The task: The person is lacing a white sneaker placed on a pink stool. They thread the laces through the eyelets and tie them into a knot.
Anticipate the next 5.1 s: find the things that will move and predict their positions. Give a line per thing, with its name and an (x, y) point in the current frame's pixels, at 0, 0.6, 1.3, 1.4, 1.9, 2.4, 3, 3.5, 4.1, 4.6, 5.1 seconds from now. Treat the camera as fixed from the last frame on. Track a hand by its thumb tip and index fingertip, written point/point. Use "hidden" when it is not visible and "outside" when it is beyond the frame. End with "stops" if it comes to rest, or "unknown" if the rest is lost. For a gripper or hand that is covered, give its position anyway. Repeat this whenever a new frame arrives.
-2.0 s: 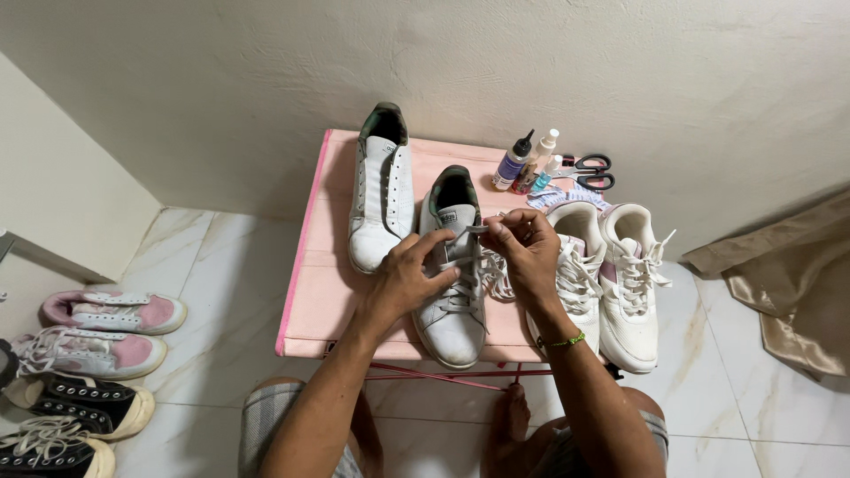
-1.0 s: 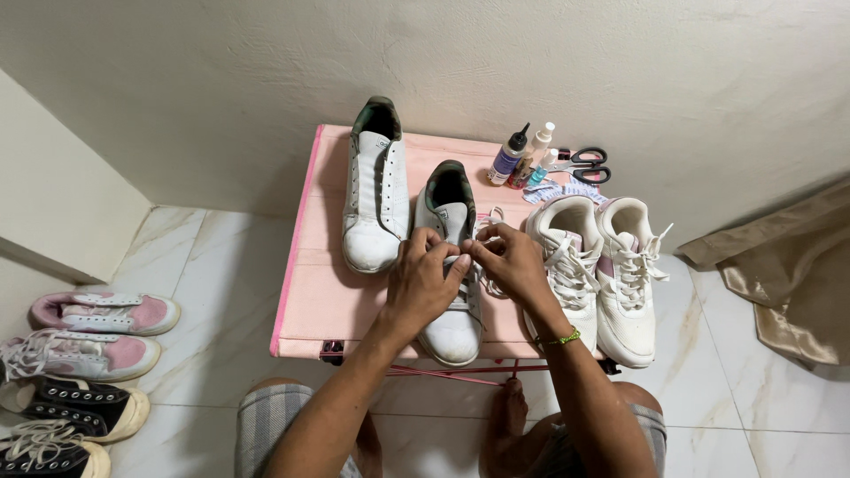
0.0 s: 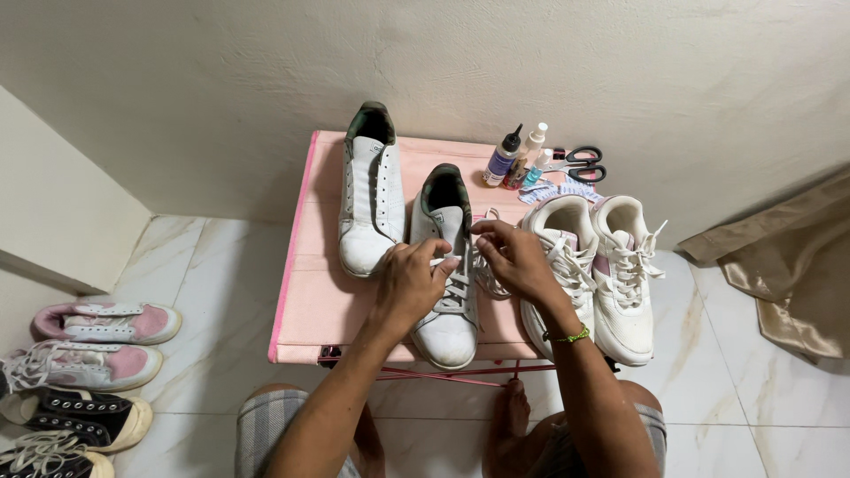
left hand: (459, 261)/(450, 250) (456, 258)/(448, 260) (430, 237)/(442, 230) (454, 249)/(437, 231) (425, 237)/(429, 235) (454, 252)/(444, 231) (446, 250)/(439, 259) (438, 242)/(436, 258) (443, 251)/(441, 245) (433, 238)/(437, 249) (437, 240)/(437, 251)
right hand: (481, 244)/(471, 231) (479, 233)/(485, 213) (474, 266)/(470, 238) (473, 262)/(470, 246) (442, 275)/(488, 217) (455, 273)/(500, 214) (452, 267)/(470, 257) (455, 265)/(472, 238) (488, 243)/(504, 236) stops

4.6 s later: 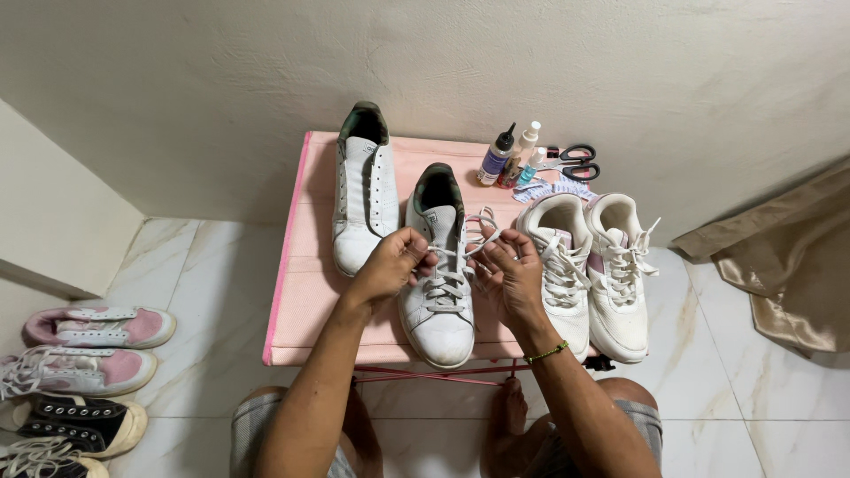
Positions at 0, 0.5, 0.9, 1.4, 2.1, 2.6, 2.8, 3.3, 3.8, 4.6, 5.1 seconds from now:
left hand: (426, 239)/(431, 250) (430, 241)/(431, 252) (417, 239)/(416, 257) (448, 249)/(434, 253) (430, 246)/(429, 231) (453, 254)/(437, 262) (424, 235)/(432, 253) (432, 248)/(434, 252) (416, 253)/(415, 234) (446, 237)/(429, 228) (420, 236)/(422, 245)

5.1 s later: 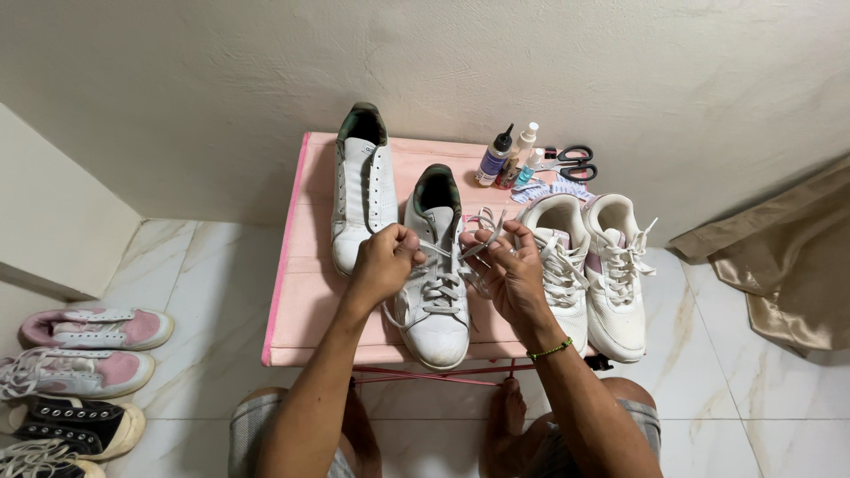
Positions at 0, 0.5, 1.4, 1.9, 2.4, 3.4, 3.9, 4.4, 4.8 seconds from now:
left hand: (418, 237)/(421, 246) (454, 251)/(448, 253) (448, 248)/(442, 261) (444, 250)/(445, 246) (431, 247)/(434, 253) (438, 259)/(451, 251) (446, 251)/(447, 258) (448, 249)/(447, 261) (440, 246)/(443, 255)
right hand: (489, 245)/(508, 225) (477, 250)/(496, 226) (469, 259)/(464, 249) (475, 251)/(482, 242) (471, 249)/(478, 242) (468, 248)/(477, 246) (470, 261)/(475, 245) (453, 271)/(471, 248) (460, 266)/(462, 261)

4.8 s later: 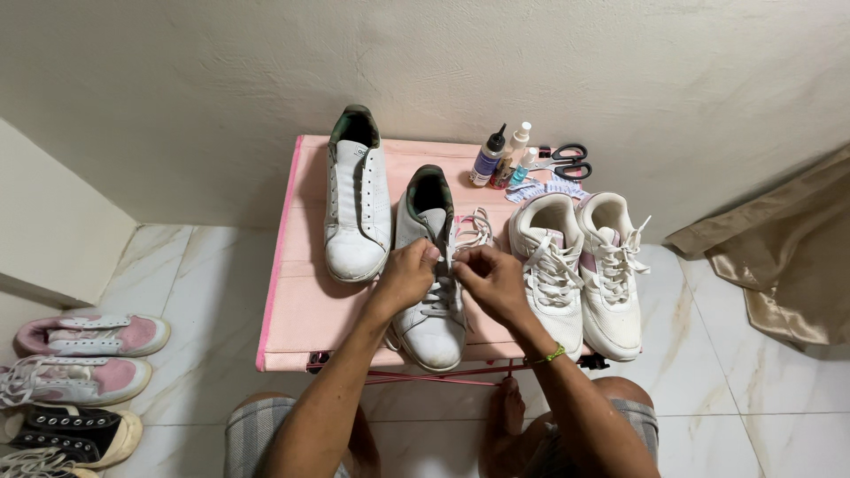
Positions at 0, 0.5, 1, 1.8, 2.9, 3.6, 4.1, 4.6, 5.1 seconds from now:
white flat shoelace: (444, 268) (445, 268) (446, 269) (456, 278) (439, 267) (420, 263) (433, 267) (442, 265) (442, 263)
left hand: (434, 247)/(437, 256) (447, 263)/(454, 251) (448, 259)/(452, 256) (426, 237)/(427, 249) (423, 237)/(435, 228) (403, 223)/(398, 208) (424, 251)/(433, 247) (424, 272)/(449, 244) (438, 272)/(444, 250)
right hand: (454, 267)/(457, 262) (466, 264)/(462, 256) (459, 259)/(457, 258) (480, 263)/(479, 256) (454, 270)/(453, 259) (439, 282)/(442, 262) (452, 270)/(449, 260) (460, 258)/(462, 253) (459, 258)/(459, 255)

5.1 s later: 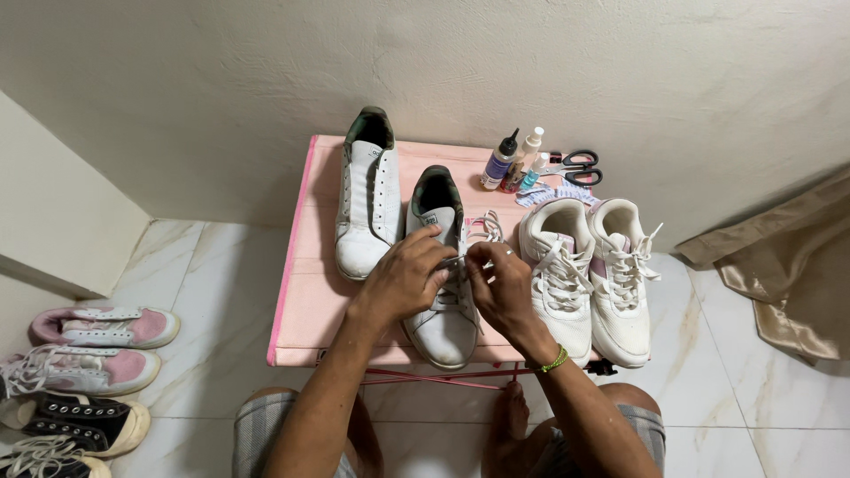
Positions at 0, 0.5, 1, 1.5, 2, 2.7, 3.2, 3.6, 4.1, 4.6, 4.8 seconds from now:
left hand: (449, 273)/(455, 252) (458, 294)/(457, 257) (462, 274)/(457, 255) (458, 272)/(451, 266) (454, 264)/(457, 261) (450, 264)/(461, 244) (455, 267)/(464, 260) (459, 260)/(459, 265) (448, 263)/(457, 249) (436, 250)/(419, 242) (435, 249)/(416, 241)
right hand: (470, 259)/(470, 257) (466, 261)/(464, 262) (478, 255)/(483, 240) (468, 253)/(465, 255) (461, 262)/(457, 267) (467, 267)/(462, 264) (470, 265)/(467, 256) (525, 228)/(532, 214) (467, 253)/(465, 251) (473, 249)/(479, 243) (480, 243)/(480, 238)

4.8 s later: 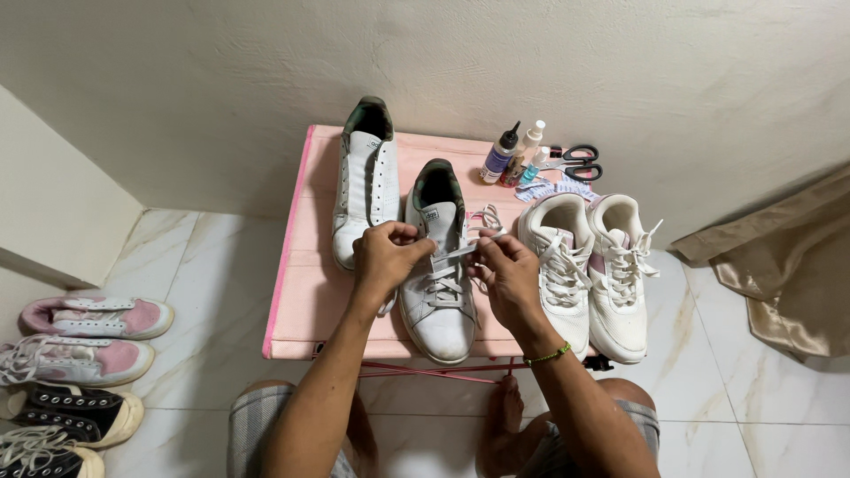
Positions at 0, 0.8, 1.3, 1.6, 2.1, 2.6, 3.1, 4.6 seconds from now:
left hand: (434, 244)/(414, 235) (433, 245)/(414, 237) (437, 247)/(417, 239) (436, 248)/(416, 239) (432, 247)/(415, 240) (432, 248)/(414, 239) (431, 247)/(414, 239) (432, 249)/(425, 255)
right hand: (479, 238)/(480, 233) (464, 245)/(472, 235) (493, 233)/(493, 227) (484, 233)/(490, 230) (477, 251)/(498, 205) (480, 240)/(488, 217) (475, 244)/(483, 225) (503, 229)/(506, 227)

